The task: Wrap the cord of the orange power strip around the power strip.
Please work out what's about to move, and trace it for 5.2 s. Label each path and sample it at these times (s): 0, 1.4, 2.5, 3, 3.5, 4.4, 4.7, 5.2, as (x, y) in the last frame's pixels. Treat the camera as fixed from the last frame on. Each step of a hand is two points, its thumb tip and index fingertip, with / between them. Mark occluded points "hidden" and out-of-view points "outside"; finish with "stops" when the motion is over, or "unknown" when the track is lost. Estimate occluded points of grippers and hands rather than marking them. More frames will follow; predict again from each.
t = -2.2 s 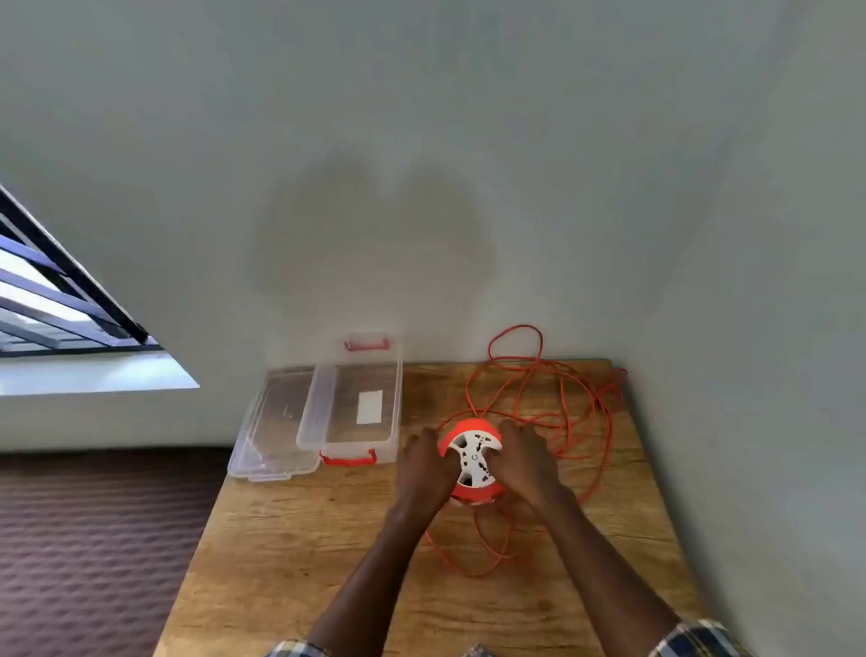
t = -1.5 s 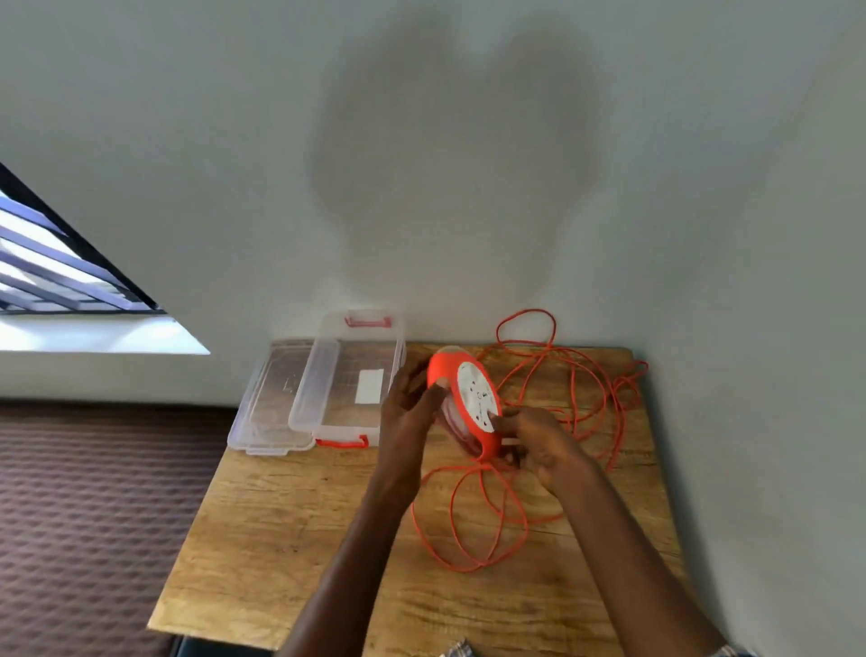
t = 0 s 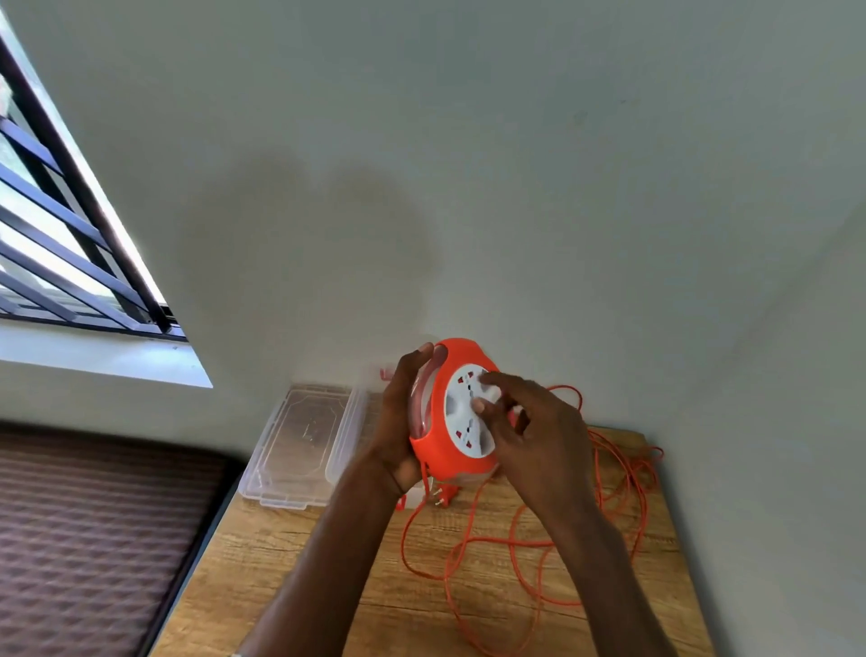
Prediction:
orange round power strip reel with cord: (457, 409) (461, 411) (459, 396) (454, 406) (459, 398) (473, 400) (468, 397) (468, 406)
right hand: (475, 398)/(483, 372) (488, 394)/(484, 381) (467, 407)/(482, 360) (493, 431)/(451, 412) (468, 420)/(466, 372) (463, 407)/(494, 362) (500, 392)/(508, 361) (473, 433)/(465, 375)

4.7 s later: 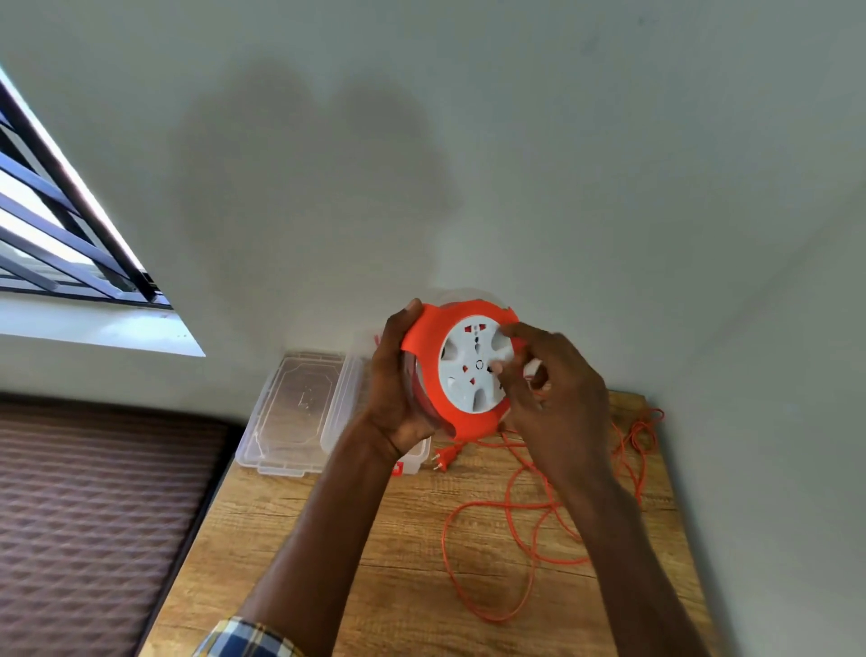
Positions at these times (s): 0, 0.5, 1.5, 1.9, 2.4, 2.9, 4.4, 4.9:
orange round power strip reel with cord: (464, 367) (464, 376) (468, 373) (462, 370) (464, 380) (463, 371) (474, 383) (460, 379)
left hand: (427, 307)/(482, 325) (428, 311)/(479, 332) (431, 308)/(482, 329) (423, 304)/(484, 323) (432, 314)/(484, 336) (423, 306)/(479, 324) (449, 315)/(500, 342) (430, 310)/(486, 338)
right hand: (498, 361)/(507, 328) (470, 403)/(461, 344) (455, 382)/(484, 325) (474, 374)/(484, 333) (456, 398)/(473, 337) (482, 387)/(471, 342) (462, 377)/(497, 337) (493, 407)/(458, 373)

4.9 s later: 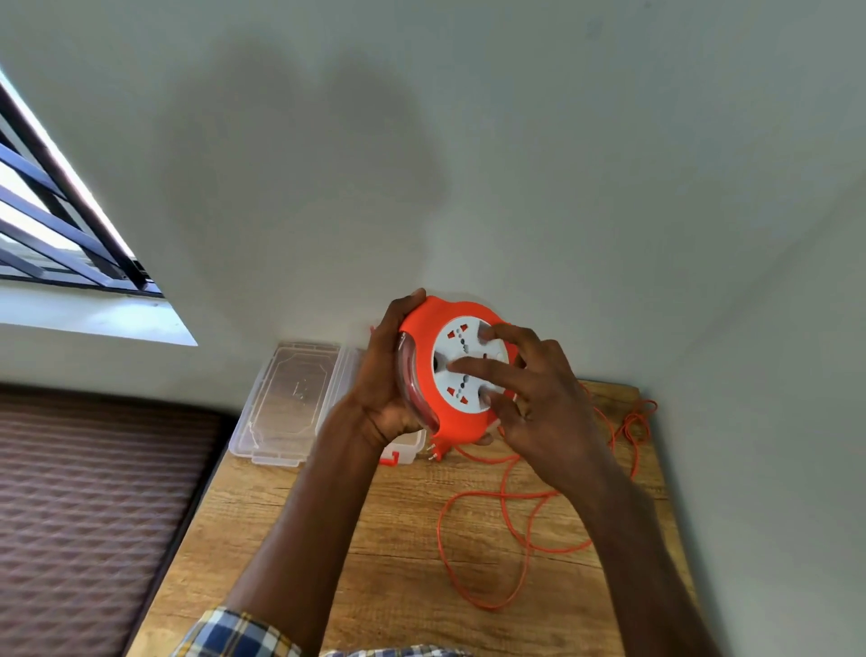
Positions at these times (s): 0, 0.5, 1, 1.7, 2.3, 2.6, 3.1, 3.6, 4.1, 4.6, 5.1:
left hand: (427, 298)/(484, 327) (441, 302)/(488, 329) (435, 299)/(491, 324) (447, 305)/(497, 330) (433, 301)/(488, 330) (437, 302)/(486, 325) (422, 296)/(483, 316) (432, 302)/(485, 327) (442, 300)/(497, 324) (435, 300)/(492, 324) (428, 292)/(488, 312)
right hand: (490, 397)/(456, 362) (453, 383)/(478, 330) (489, 388)/(467, 352) (464, 350)/(498, 339) (492, 396)/(455, 350) (478, 398)/(468, 337) (489, 366)/(491, 331) (481, 397)/(458, 348) (477, 354)/(502, 336) (481, 396)/(468, 339) (496, 358)/(505, 332)

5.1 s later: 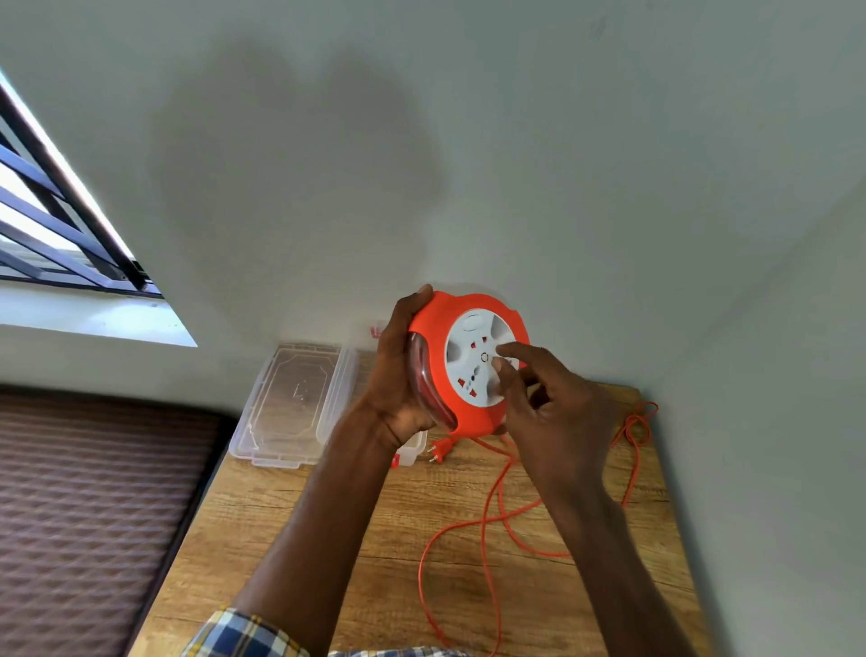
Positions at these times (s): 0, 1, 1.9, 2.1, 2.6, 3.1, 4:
orange round power strip reel with cord: (468, 363) (473, 368) (470, 367) (461, 365) (475, 373) (468, 375) (471, 384)
left hand: (431, 295)/(491, 316) (438, 301)/(495, 324) (438, 300)/(495, 323) (427, 299)/(486, 325) (449, 300)/(502, 327) (441, 304)/(501, 333) (441, 311)/(500, 340)
right hand: (498, 361)/(507, 336) (502, 371)/(494, 331) (484, 365)/(493, 329) (495, 396)/(470, 342) (464, 364)/(503, 330) (494, 388)/(475, 354) (494, 396)/(484, 363)

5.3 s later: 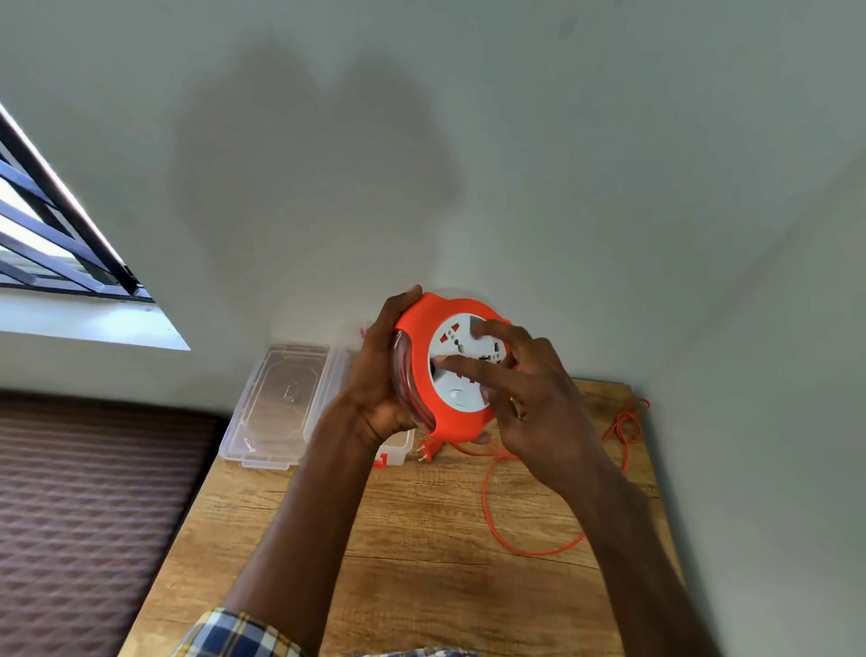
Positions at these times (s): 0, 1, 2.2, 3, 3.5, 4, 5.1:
orange round power strip reel with cord: (453, 367) (471, 362) (461, 361) (468, 363) stops
left hand: (426, 296)/(479, 324) (446, 294)/(499, 320) (433, 293)/(489, 321) (452, 294)/(497, 325) (443, 290)/(502, 317) (444, 296)/(495, 323) (442, 293)/(496, 321)
right hand: (489, 394)/(447, 350) (470, 350)/(498, 321) (489, 354)/(498, 323) (477, 390)/(468, 338) (495, 353)/(498, 326) (485, 394)/(467, 342) (492, 391)/(458, 350)

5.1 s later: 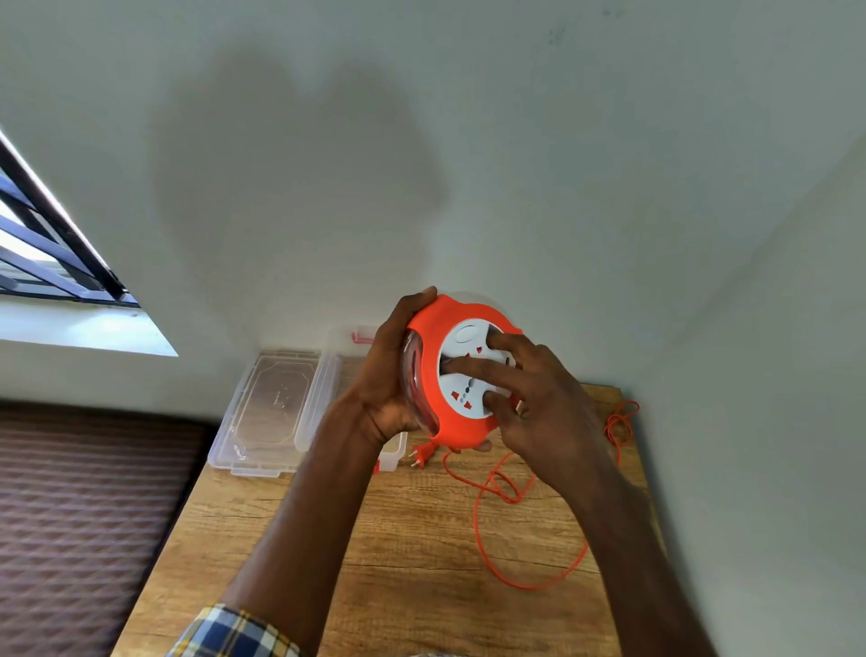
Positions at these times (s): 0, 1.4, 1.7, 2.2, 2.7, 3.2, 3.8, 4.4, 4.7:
orange round power strip reel with cord: (461, 370) (472, 365) (470, 364) (450, 340) (381, 330) (350, 335) (382, 342) (385, 338) (387, 336)
left hand: (436, 299)/(489, 326) (445, 298)/(493, 322) (439, 295)/(495, 320) (410, 281)/(470, 294) (345, 318)/(420, 303) (309, 332)/(379, 306) (346, 332)/(418, 314) (348, 328)/(415, 311) (346, 325)/(417, 310)
right hand: (486, 397)/(452, 356) (465, 394)/(477, 332) (467, 357)/(500, 320) (526, 350)/(533, 320) (485, 399)/(475, 373) (540, 414)/(538, 419) (483, 418)/(475, 372) (504, 386)/(510, 383) (533, 385)/(527, 394)

